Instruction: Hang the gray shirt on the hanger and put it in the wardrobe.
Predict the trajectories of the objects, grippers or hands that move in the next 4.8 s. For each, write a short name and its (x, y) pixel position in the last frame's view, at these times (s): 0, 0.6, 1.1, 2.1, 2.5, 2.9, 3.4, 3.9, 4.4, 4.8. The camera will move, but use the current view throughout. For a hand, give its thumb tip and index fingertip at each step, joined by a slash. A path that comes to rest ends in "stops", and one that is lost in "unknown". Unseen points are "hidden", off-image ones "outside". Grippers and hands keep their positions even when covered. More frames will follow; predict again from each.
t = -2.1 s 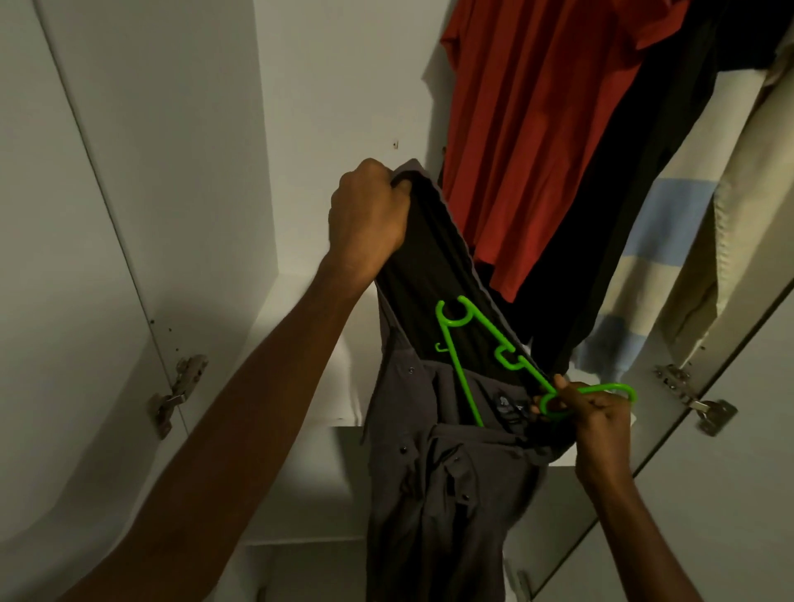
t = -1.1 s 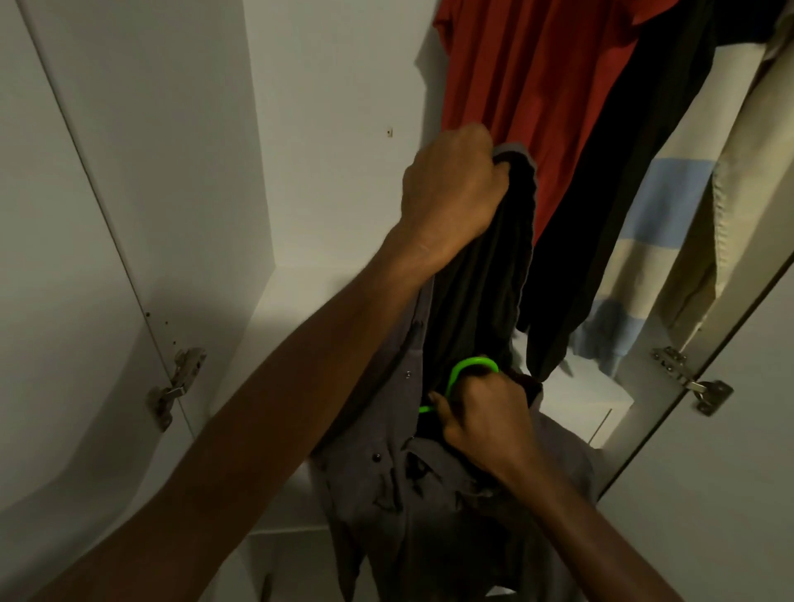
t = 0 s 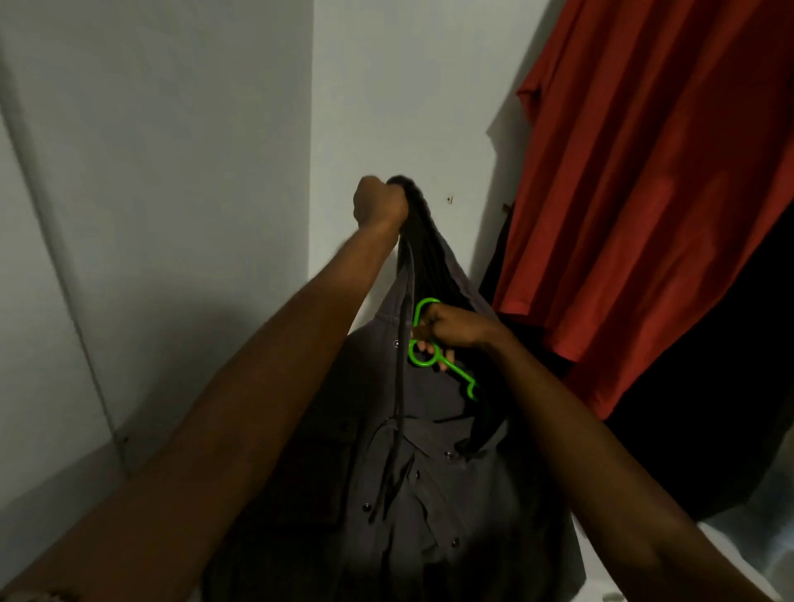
gray hooded shirt: (403, 478) (400, 478) (399, 523) (398, 499) (397, 500) (396, 505) (395, 507) (396, 509) (393, 500) (393, 499)
green plastic hanger: (424, 351) (412, 377) (412, 365) stops
left hand: (390, 196)/(380, 196) (376, 328)/(360, 317) (402, 440)/(400, 414) (386, 381)/(378, 384) (379, 388)/(373, 387) (369, 378)/(371, 384) (377, 384)/(371, 380) (376, 386)/(366, 384) (380, 376)/(377, 380) (406, 387)/(402, 378)
right hand: (409, 332)/(428, 350) (406, 371)/(419, 378) (426, 459)/(439, 460) (409, 391)/(436, 411) (428, 403)/(431, 406) (431, 405)/(435, 402) (429, 404)/(433, 400) (431, 406)/(436, 401) (430, 401)/(432, 393) (419, 399)/(418, 391)

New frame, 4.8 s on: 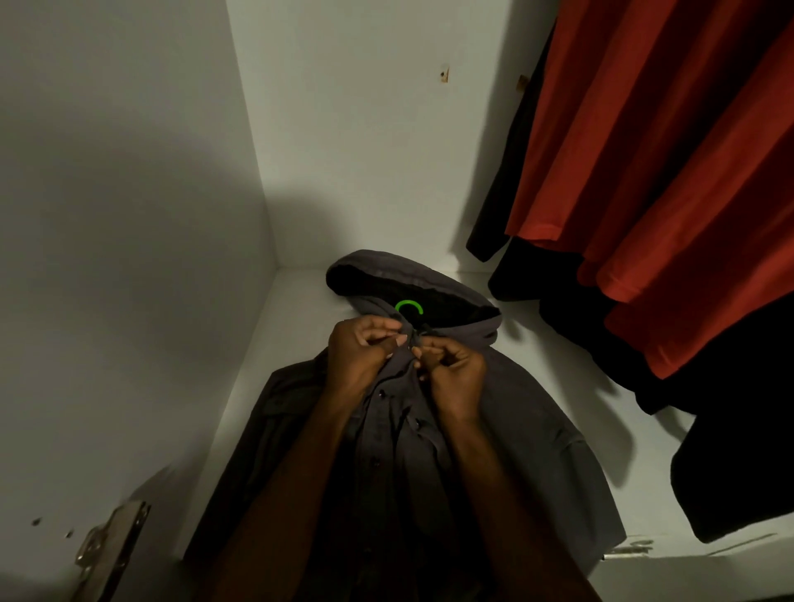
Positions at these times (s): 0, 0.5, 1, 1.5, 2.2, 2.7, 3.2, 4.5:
left hand: (403, 342)/(397, 330) (402, 345)/(394, 333) (401, 344)/(393, 335) (402, 345)/(396, 336) (394, 356)/(398, 342) (394, 350)/(383, 346) (405, 351)/(402, 351) (402, 357)/(404, 354)
right hand: (419, 353)/(418, 344) (417, 351)/(425, 341) (421, 353)/(422, 342) (417, 358)/(415, 344) (404, 350)/(408, 340) (419, 360)/(420, 359) stops

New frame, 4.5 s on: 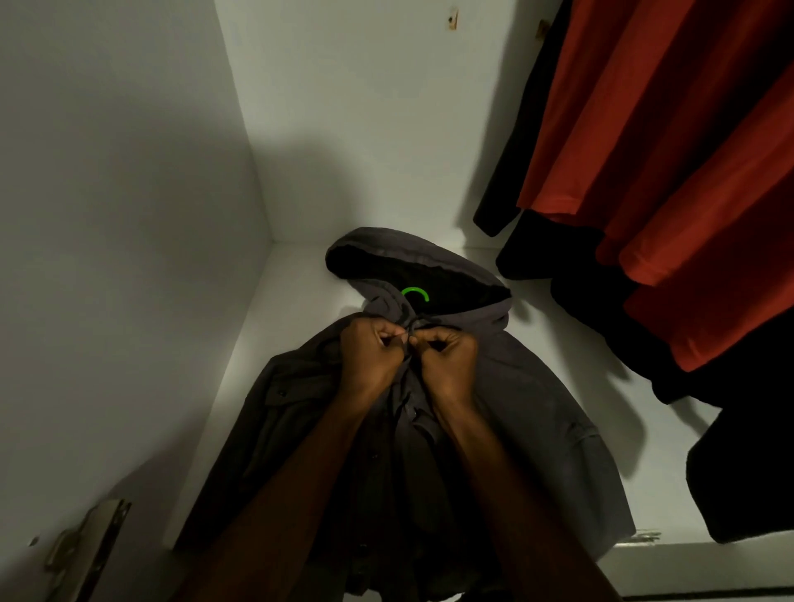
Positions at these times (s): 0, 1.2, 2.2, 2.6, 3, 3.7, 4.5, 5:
gray hooded shirt: (397, 462) (403, 447) (412, 469) (449, 482) (483, 541) outside outside outside
green plastic hanger: (414, 302) (422, 328) (487, 326) hidden hidden hidden hidden hidden
left hand: (402, 339)/(404, 336) (396, 306)/(371, 305) (407, 287)/(420, 276) (425, 249)/(421, 240) (505, 262)/(351, 268) outside/(703, 417) unknown
right hand: (415, 343)/(411, 338) (457, 346)/(466, 325) (485, 310)/(482, 295) (560, 257)/(543, 244) (622, 246)/(613, 237) outside outside unknown

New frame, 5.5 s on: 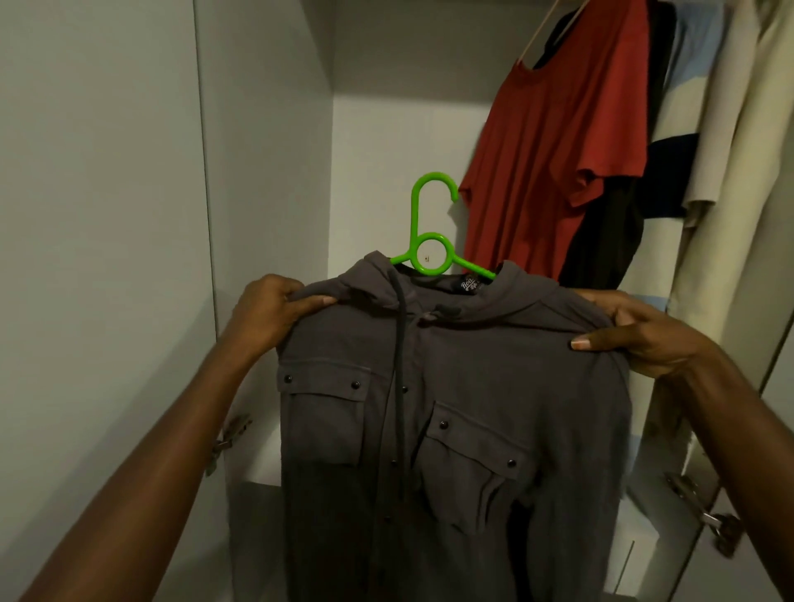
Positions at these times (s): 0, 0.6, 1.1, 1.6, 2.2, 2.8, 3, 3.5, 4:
gray hooded shirt: (440, 453) (445, 429) (471, 329) (462, 247) (492, 203) (496, 184) (501, 195) (512, 191) (496, 215)
green plastic hanger: (431, 254) (453, 227) (468, 147) (478, 60) (498, 18) outside outside (502, 2) (505, 2)
left hand: (331, 293)/(305, 319) (357, 264)/(331, 279) (388, 218)/(375, 231) (406, 131)/(396, 148) (437, 97)/(421, 106) (460, 83)/(456, 84) (456, 106)/(455, 99) (479, 59)/(482, 62) (493, 97)/(490, 78)
right hand: (576, 341)/(543, 305) (562, 270)/(550, 261) (569, 158)/(564, 161) (550, 61)/(549, 78) (542, 13)/(555, 18) outside outside (552, 30)/outside (523, 122)/(554, 92)

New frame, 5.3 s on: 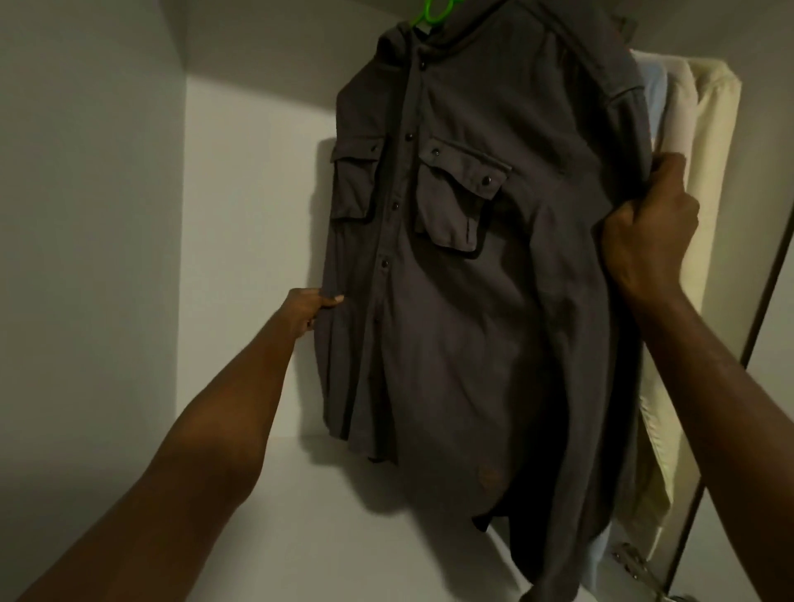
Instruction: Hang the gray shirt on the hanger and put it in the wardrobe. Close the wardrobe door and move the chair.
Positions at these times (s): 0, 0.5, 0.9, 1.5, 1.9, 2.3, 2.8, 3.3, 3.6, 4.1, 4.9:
gray hooded shirt: (471, 267) (454, 262) (441, 270) (433, 290) (380, 381) stops
white wardrobe door with black handle and keyhole: (775, 360) (775, 360) (775, 360) (775, 360) (775, 360) (775, 360) (775, 360) (775, 360) (775, 360) outside outside
left hand: (344, 306)/(334, 308) (325, 295)/(313, 301) (346, 326)/(309, 323) (360, 413)/(322, 401) outside/(333, 568) outside outside outside outside unknown
right hand: (643, 200)/(645, 173) (592, 234)/(602, 220) (561, 257)/(567, 237) (572, 373)/(566, 358) (597, 560)/(602, 517) outside outside outside outside outside outside

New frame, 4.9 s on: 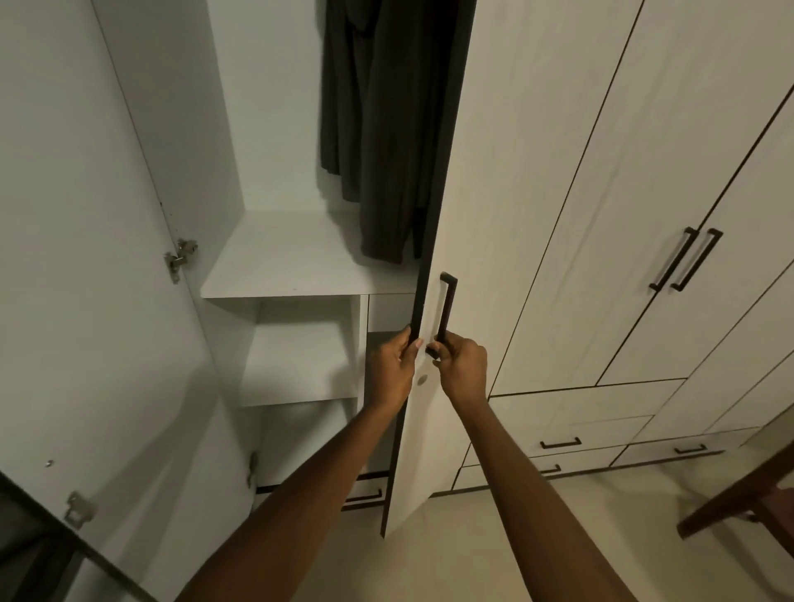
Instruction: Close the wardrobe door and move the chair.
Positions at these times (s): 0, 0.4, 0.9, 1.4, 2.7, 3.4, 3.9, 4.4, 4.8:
white wardrobe door with black handle and keyhole: (502, 211) (481, 195) (468, 177) (464, 192) (345, 533) stops
white wardrobe door with black handle: (87, 298) (87, 298) (87, 298) (87, 298) (61, 260) (60, 231) (107, 244) (217, 236) (263, 224)
left hand: (419, 341)/(411, 326) (387, 310)/(383, 299) (373, 277)/(375, 272) (372, 279)/(370, 269) outside/(22, 531) outside (41, 437)/(80, 430) (233, 388)/(249, 398) (319, 337)/(322, 354)
right hand: (433, 340)/(431, 335) (403, 313)/(401, 314) (384, 287)/(383, 295) (386, 288)/(385, 295) (56, 542)/(93, 467) (19, 501)/(79, 459) (93, 488)/(135, 443) (269, 426)/(270, 412) (338, 370)/(337, 357)

